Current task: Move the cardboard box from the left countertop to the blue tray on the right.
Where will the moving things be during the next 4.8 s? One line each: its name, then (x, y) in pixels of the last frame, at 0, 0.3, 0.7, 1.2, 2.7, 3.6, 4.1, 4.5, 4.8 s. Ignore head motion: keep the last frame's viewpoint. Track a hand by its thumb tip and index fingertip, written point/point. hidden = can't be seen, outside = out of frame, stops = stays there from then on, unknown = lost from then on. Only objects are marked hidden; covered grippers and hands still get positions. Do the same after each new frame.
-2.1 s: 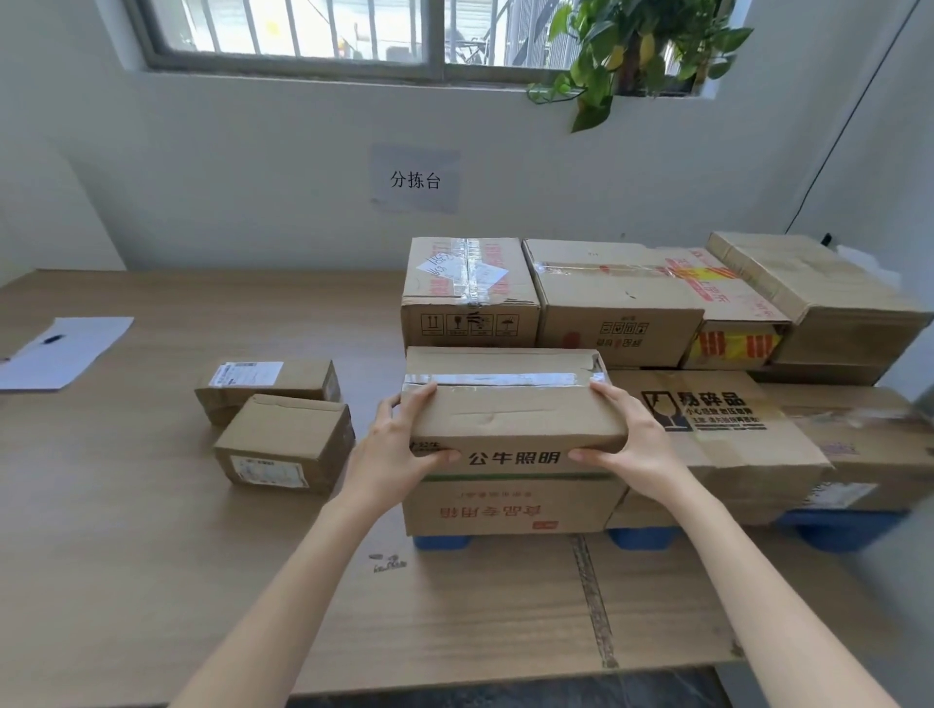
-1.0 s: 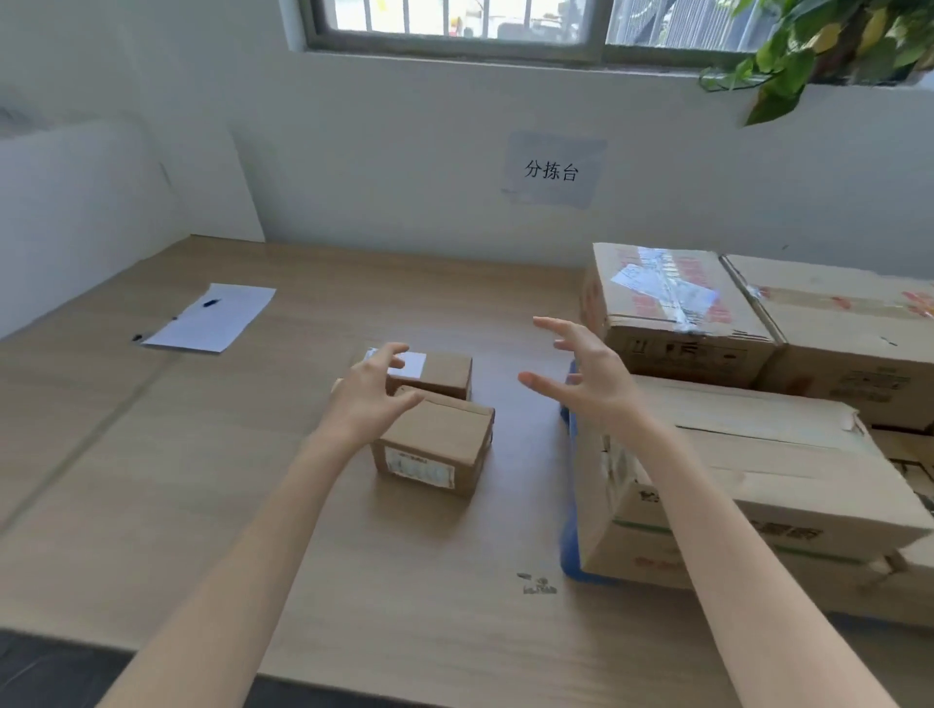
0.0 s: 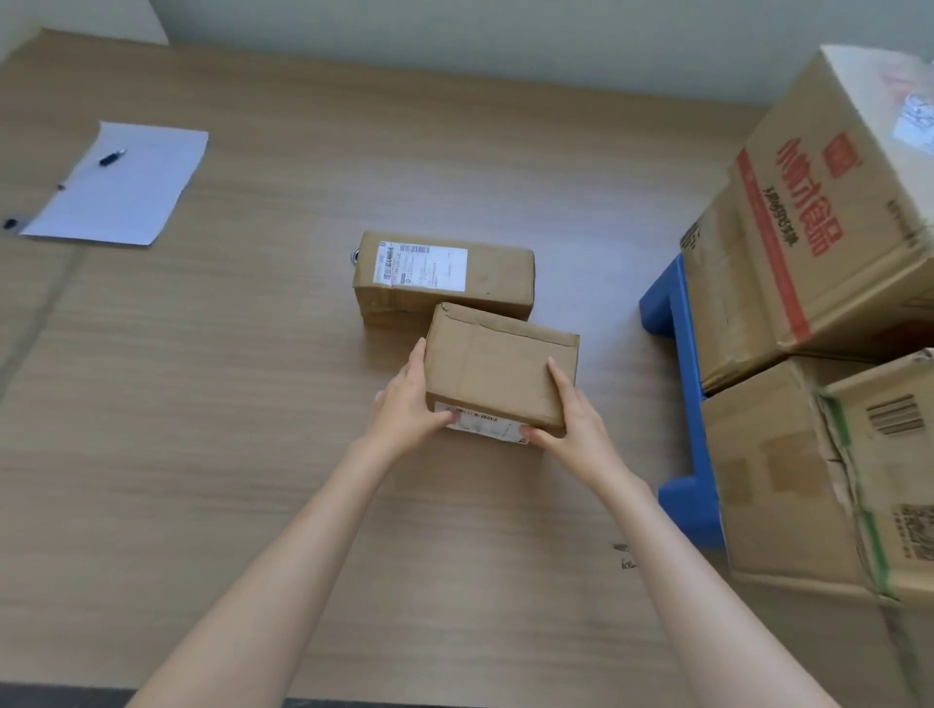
small squarish cardboard box with side label: (499, 372) (498, 340) (545, 171) outside outside outside stops
left hand: (458, 412)/(417, 334) (454, 379)/(426, 298) (489, 204)/(426, 66) outside outside outside (902, 281)/(830, 233) (473, 246)/(430, 181) (397, 284)/(357, 240)
right hand: (520, 428)/(553, 356) (529, 385)/(558, 313) (619, 214)/(666, 95) outside outside outside outside (618, 222)/(631, 142) (520, 266)/(542, 215)

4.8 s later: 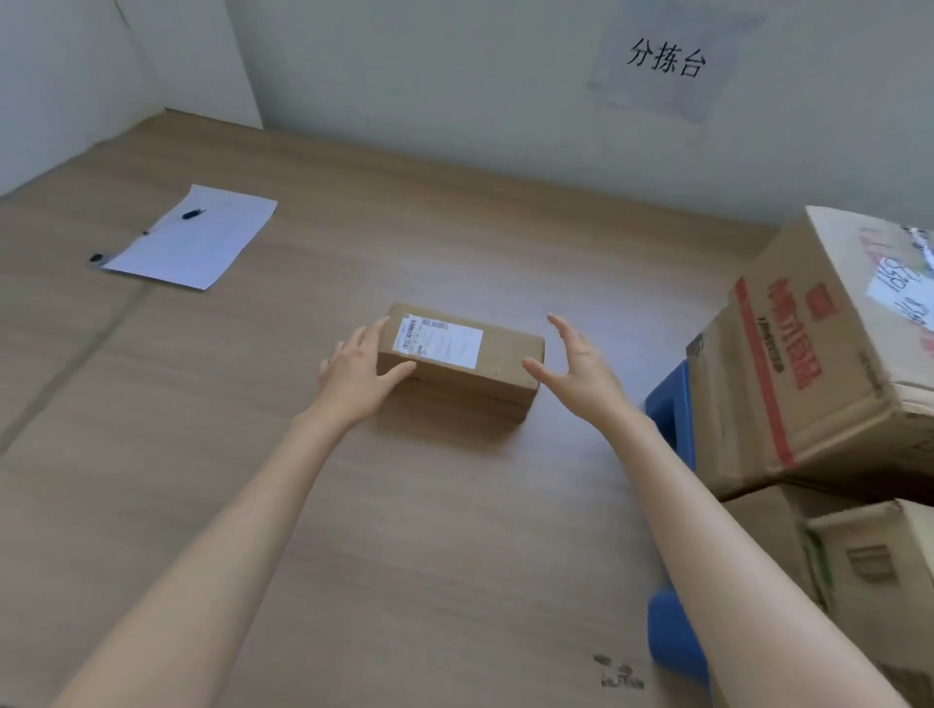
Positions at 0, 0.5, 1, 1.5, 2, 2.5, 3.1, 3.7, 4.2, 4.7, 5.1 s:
long narrow cardboard box with top label: (460, 359) (461, 348) (465, 332) (552, 184) outside hidden hidden outside outside outside outside
left hand: (411, 357)/(382, 313) (420, 376)/(393, 317) (418, 340)/(391, 285) (459, 183)/(420, 86) outside unknown
right hand: (525, 355)/(552, 311) (500, 396)/(535, 343) (509, 357)/(539, 307) (652, 203)/(708, 129) outside unknown

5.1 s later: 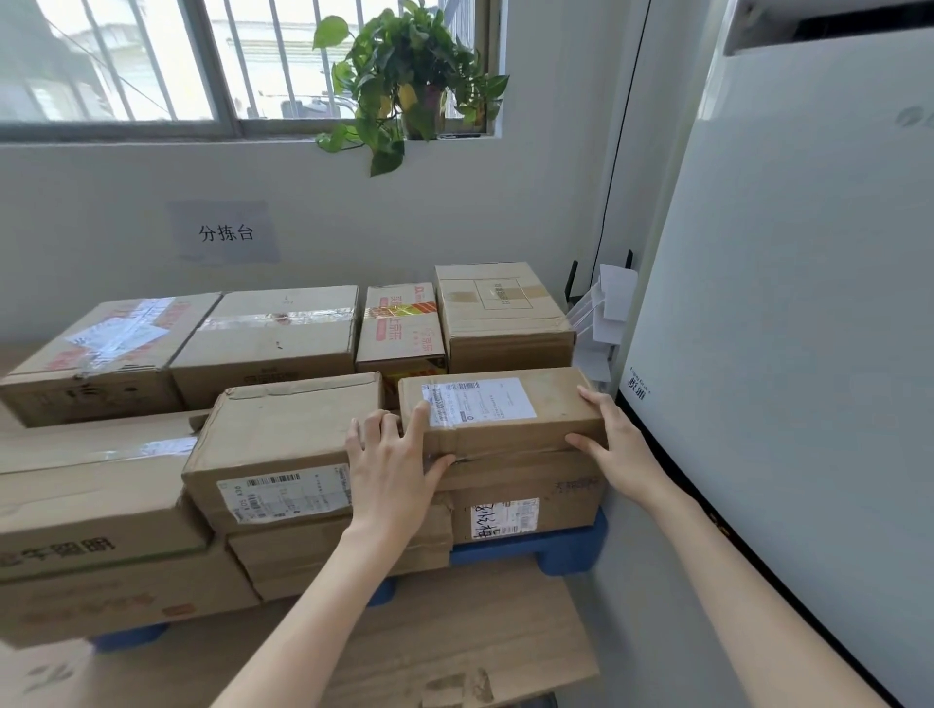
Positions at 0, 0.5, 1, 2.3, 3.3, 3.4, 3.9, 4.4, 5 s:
left hand: (450, 454)/(422, 405) (448, 454)/(422, 401) (442, 486)/(434, 436) (463, 572)/(474, 530) (411, 583)/(427, 524) (386, 585)/(405, 525) (269, 628)/(303, 568) (247, 632)/(287, 556) (251, 623)/(279, 560)
right hand: (567, 434)/(577, 386) (566, 452)/(588, 408) (568, 471)/(582, 439) (596, 462)/(589, 448) (577, 528)/(589, 512) (548, 536)/(553, 516) (431, 556)/(430, 522) (406, 562)/(406, 528) (397, 563)/(396, 528)

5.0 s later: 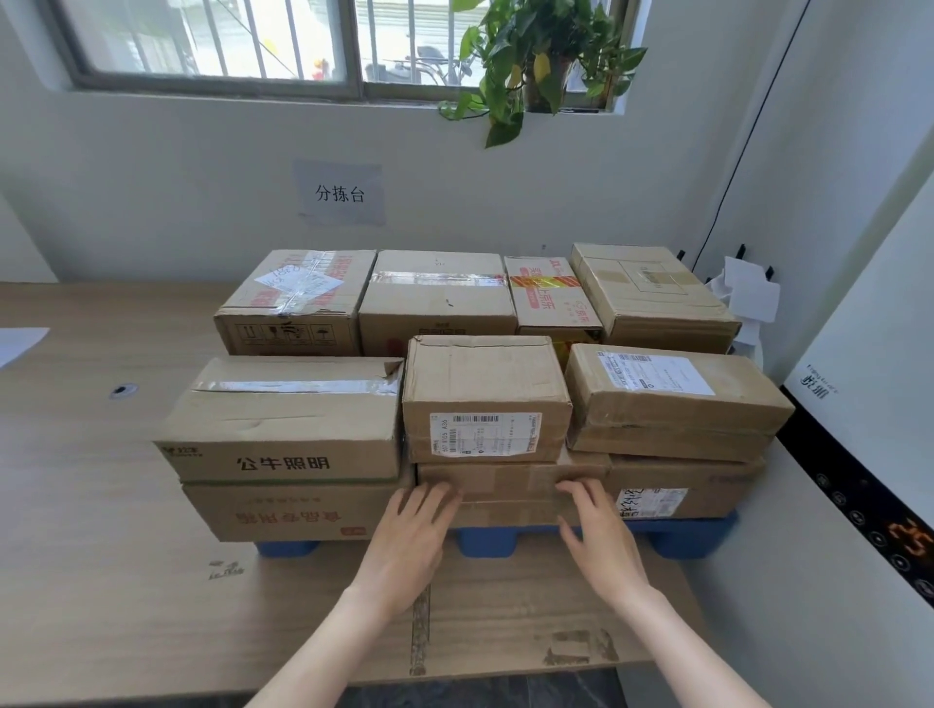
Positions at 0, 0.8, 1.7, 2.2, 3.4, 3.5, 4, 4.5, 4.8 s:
left hand: (430, 551)/(454, 500) (257, 577)/(270, 527) (270, 566)/(275, 519) (210, 567)/(208, 527) (209, 487)/(204, 467) (205, 483)/(199, 458) (207, 483)/(190, 434) (234, 488)/(209, 452) (233, 488)/(213, 450)
right hand: (558, 520)/(557, 488) (381, 525)/(375, 499) (403, 521)/(379, 491) (368, 522)/(346, 490) (356, 510)/(337, 479) (348, 510)/(339, 478) (396, 466)/(434, 401) (451, 479)/(477, 393) (451, 475)/(476, 388)

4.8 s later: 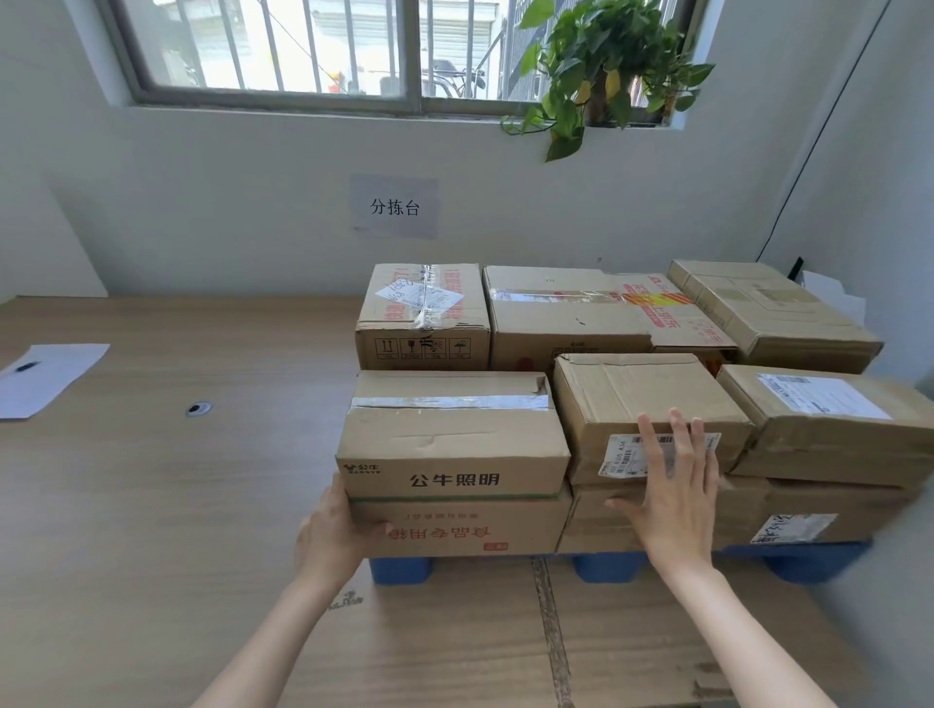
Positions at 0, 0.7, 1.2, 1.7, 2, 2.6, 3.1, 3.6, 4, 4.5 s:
long narrow cardboard box with top label: (829, 423) (829, 423) (829, 423) (829, 423) (829, 423) (829, 423) (829, 423) (812, 422) (804, 427) (804, 428)
left hand: (381, 517)/(355, 477) (382, 516)/(356, 476) (405, 476)/(356, 402) (593, 448)/(575, 389) (607, 437)/(592, 391) (592, 439)/(582, 401) (760, 424)/(742, 372) (789, 432)/(791, 385) (792, 434)/(786, 394) (790, 433)/(780, 387)
right hand: (609, 502)/(650, 414) (618, 503)/(656, 416) (665, 506)/(715, 415) (696, 465)/(727, 391) (709, 446)/(713, 402) (746, 453)/(772, 381) (792, 458)/(818, 396) (881, 457)/(929, 403) (886, 446)/(918, 401) (882, 455)/(917, 407)

